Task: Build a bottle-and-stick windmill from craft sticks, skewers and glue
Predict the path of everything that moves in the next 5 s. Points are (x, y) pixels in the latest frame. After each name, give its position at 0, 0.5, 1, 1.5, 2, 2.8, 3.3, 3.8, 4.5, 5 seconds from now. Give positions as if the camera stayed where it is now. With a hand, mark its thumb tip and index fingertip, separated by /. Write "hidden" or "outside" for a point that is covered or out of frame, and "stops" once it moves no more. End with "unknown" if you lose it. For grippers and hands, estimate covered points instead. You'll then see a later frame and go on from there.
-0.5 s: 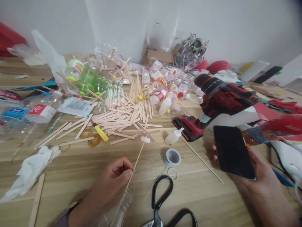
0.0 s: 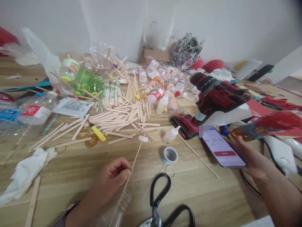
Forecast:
black smartphone: (222, 148) (215, 148) stops
white glue bottle with yellow-green label: (170, 135) (170, 135) (170, 135) (170, 135) (170, 135) (170, 135) (170, 135) (170, 135) (182, 136) (179, 157)

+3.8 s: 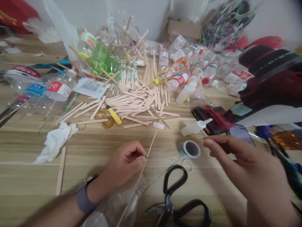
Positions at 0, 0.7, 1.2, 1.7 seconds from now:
white glue bottle with yellow-green label: (194, 128) (214, 131) (214, 156) (192, 179)
right hand: (205, 140)/(205, 140) (198, 135)/(198, 130) (196, 153)/(201, 142) (178, 189)/(178, 168)

